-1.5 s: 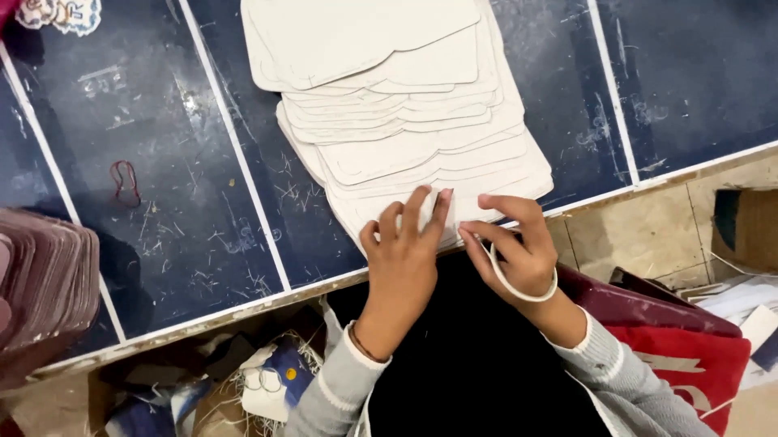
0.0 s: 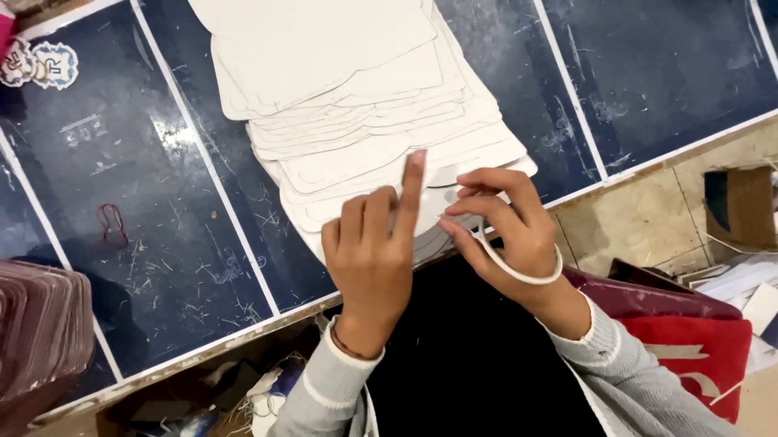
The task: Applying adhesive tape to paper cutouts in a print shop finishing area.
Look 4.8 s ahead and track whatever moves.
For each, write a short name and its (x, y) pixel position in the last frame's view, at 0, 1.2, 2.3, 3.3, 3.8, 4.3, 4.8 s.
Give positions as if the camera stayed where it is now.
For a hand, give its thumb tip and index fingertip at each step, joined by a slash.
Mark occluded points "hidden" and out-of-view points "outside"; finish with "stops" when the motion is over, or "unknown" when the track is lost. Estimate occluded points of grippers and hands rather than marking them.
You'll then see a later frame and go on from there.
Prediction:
thin white tape roll: (520, 267) (447, 291) (486, 243) (458, 291) (514, 241) (496, 245) (491, 261)
fanned stack of white paper cutouts: (365, 127) (368, 147) (361, 133) (370, 146) (368, 140) stops
left hand: (380, 182)/(417, 158) (365, 267)/(342, 223) (389, 232)/(395, 192) (384, 271)/(355, 226) (385, 268)/(363, 219) (373, 207)/(398, 175) (401, 252)/(417, 225)
right hand: (445, 218)/(451, 206) (383, 262)/(386, 262) (430, 211)/(424, 206) (394, 265)/(399, 265) (449, 226)/(458, 225) (428, 219)/(434, 208) (431, 222)/(433, 221)

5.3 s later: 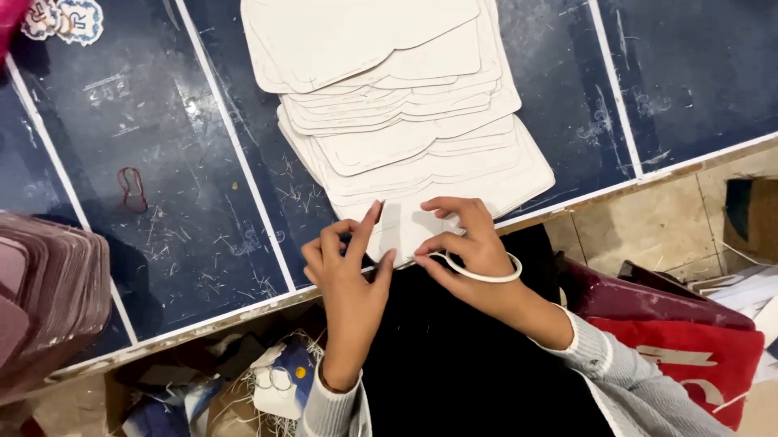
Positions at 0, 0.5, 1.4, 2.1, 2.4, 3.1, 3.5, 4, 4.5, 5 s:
thin white tape roll: (483, 272) (544, 245) (525, 234) (518, 257) (521, 252) (478, 275) (481, 277) (528, 239) (520, 241) (517, 247)
left hand: (393, 252)/(380, 207) (407, 258)/(381, 213) (400, 186)/(428, 151) (377, 227)/(402, 195) (421, 240)/(445, 214) (391, 257)/(373, 210) (414, 254)/(380, 204) (419, 250)/(396, 194) (397, 182)/(427, 149) (429, 232)/(444, 207)
right hand: (416, 255)/(422, 253) (470, 225)/(480, 218) (461, 196)/(471, 196) (463, 218)/(465, 215) (469, 205)/(471, 204) (414, 252)/(421, 253) (417, 256)/(423, 252) (469, 217)/(481, 215) (455, 204)/(461, 194) (457, 209)/(458, 209)

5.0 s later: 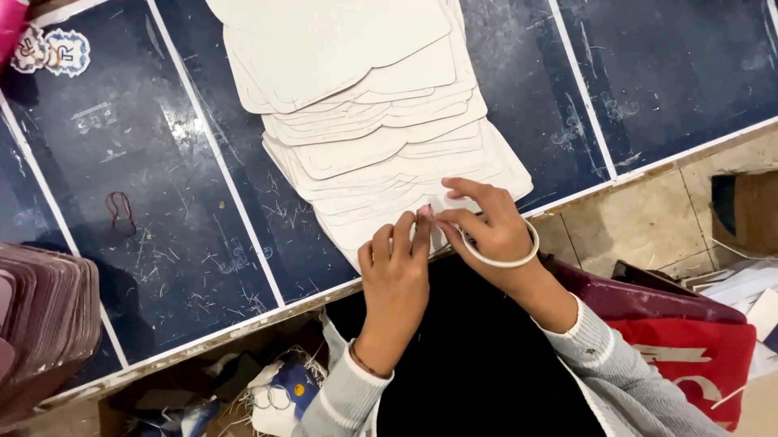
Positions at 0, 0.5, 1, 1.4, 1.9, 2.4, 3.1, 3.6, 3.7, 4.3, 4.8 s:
thin white tape roll: (500, 251) (503, 260) (467, 277) (513, 254) (523, 250) (500, 242) (459, 277) (531, 255) (503, 273) (463, 291) (521, 241)
left hand: (414, 241)/(427, 216) (413, 251)/(432, 222) (386, 266)/(365, 222) (401, 265)/(361, 216) (463, 252)/(449, 199) (399, 252)/(412, 222) (383, 268)/(365, 221) (388, 265)/(367, 220) (385, 265)/(365, 218) (393, 267)/(362, 217) (393, 266)/(365, 218)
right hand: (440, 217)/(441, 217) (447, 216)/(449, 216) (402, 266)/(409, 262) (440, 234)/(451, 225) (456, 216)/(467, 216) (438, 211)/(437, 205) (395, 269)/(401, 266) (453, 232)/(454, 223) (426, 261)/(430, 252) (394, 263)/(402, 264) (461, 225)/(469, 224)

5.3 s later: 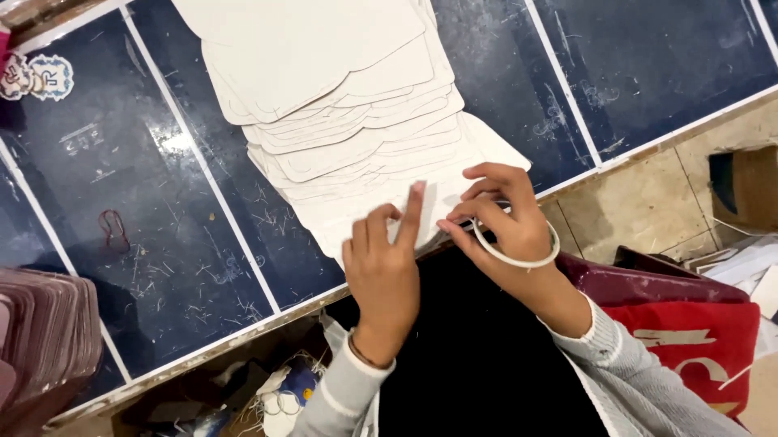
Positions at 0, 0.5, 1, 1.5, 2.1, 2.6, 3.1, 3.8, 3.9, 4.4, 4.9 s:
thin white tape roll: (515, 250) (493, 240) (466, 270) (467, 279) (505, 245) (488, 236) (479, 267) (503, 247) (509, 237) (514, 249) (482, 243)
left hand: (403, 226)/(418, 193) (392, 246)/(408, 223) (365, 259)/(344, 211) (385, 270)/(327, 219) (437, 248)/(402, 181) (388, 249)/(400, 215) (368, 253)/(388, 210) (385, 269)/(353, 223) (385, 268)/(356, 224) (414, 240)/(425, 205) (389, 255)/(410, 225)
right hand: (442, 217)/(454, 215) (430, 211)/(431, 207) (403, 261)/(405, 252) (405, 253)/(407, 245) (440, 220)/(456, 220) (429, 209)/(434, 208) (420, 244)/(419, 231) (439, 230)/(451, 224) (444, 223)/(457, 220) (445, 217)/(456, 219) (427, 217)/(426, 215)

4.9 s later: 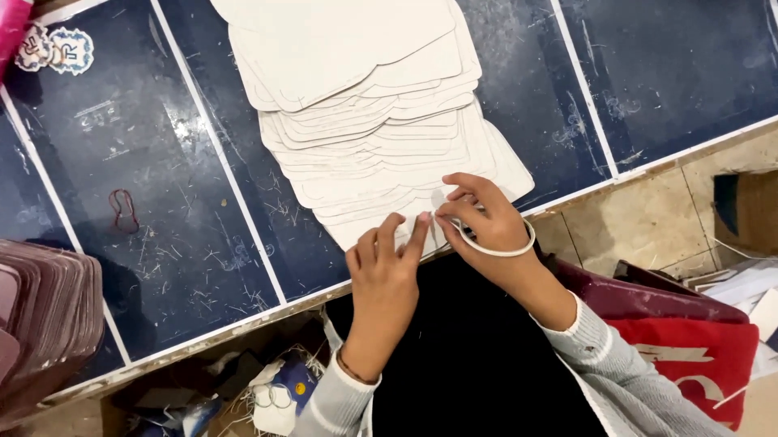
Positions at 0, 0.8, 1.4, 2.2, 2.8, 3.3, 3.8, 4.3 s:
thin white tape roll: (496, 244) (455, 284) (517, 239) (503, 238) (479, 279) (479, 273) (511, 248) (501, 237)
left hand: (401, 250)/(425, 221) (390, 262)/(361, 213) (398, 261)/(375, 212) (406, 249)/(420, 222) (371, 261)/(353, 208) (392, 265)/(347, 216) (442, 253)/(416, 197) (397, 233)/(407, 203)
right hand: (441, 214)/(442, 212) (397, 262)/(399, 260) (452, 223)/(469, 222) (444, 211)/(448, 211) (417, 260)/(421, 253) (417, 251)/(420, 239) (452, 223)/(466, 223) (445, 206)/(441, 191)

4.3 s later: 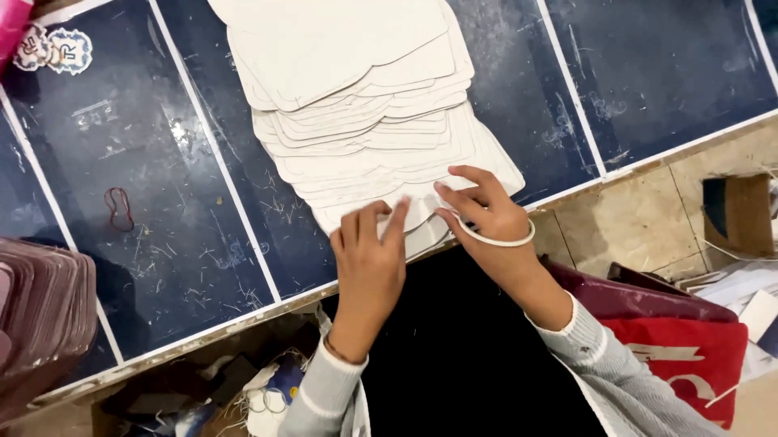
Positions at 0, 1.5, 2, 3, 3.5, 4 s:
thin white tape roll: (496, 235) (511, 243) (514, 247) (482, 219) (463, 256) (432, 265)
left hand: (394, 232)/(404, 202) (394, 264)/(371, 218) (396, 218)/(412, 183) (375, 228)/(394, 200) (352, 231)/(368, 192) (368, 241)/(339, 194)
right hand: (442, 205)/(437, 190) (452, 221)/(462, 222) (449, 209)/(459, 212) (427, 193)/(429, 189) (405, 232)/(405, 226) (375, 237)/(382, 237)

